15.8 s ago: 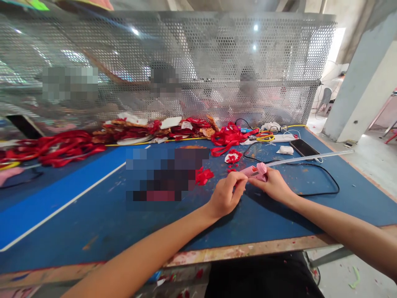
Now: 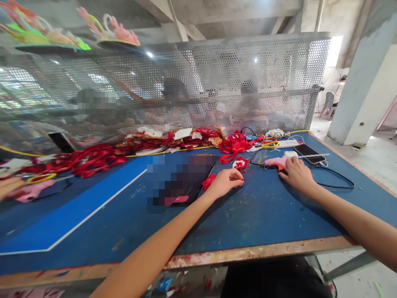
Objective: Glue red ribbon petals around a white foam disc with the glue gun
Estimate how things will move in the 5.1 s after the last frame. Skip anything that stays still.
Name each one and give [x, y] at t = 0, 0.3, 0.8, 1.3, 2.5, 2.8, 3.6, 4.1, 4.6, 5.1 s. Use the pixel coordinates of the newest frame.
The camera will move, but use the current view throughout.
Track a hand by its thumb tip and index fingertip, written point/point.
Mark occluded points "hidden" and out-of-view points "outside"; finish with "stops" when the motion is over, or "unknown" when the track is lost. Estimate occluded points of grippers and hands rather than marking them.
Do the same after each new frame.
pink hot glue gun: [278, 162] [278, 162] [277, 167] [276, 165] [270, 179] [269, 180] [269, 180] [269, 180] [269, 180] [273, 174]
left hand: [245, 183]/[242, 182] [248, 180]/[244, 175] [242, 175]/[243, 174] [247, 176]/[244, 175] [248, 173]/[246, 175] [248, 174]/[246, 176] [249, 175]/[247, 176] [249, 176]/[248, 176] [249, 175]/[247, 176] [247, 172]/[245, 173]
right hand: [280, 172]/[287, 166] [280, 169]/[285, 164] [283, 175]/[286, 174] [280, 177]/[275, 174] [271, 181]/[276, 187] [271, 180]/[274, 186] [271, 180]/[275, 185] [272, 180]/[277, 186] [272, 181]/[276, 186] [281, 175]/[280, 174]

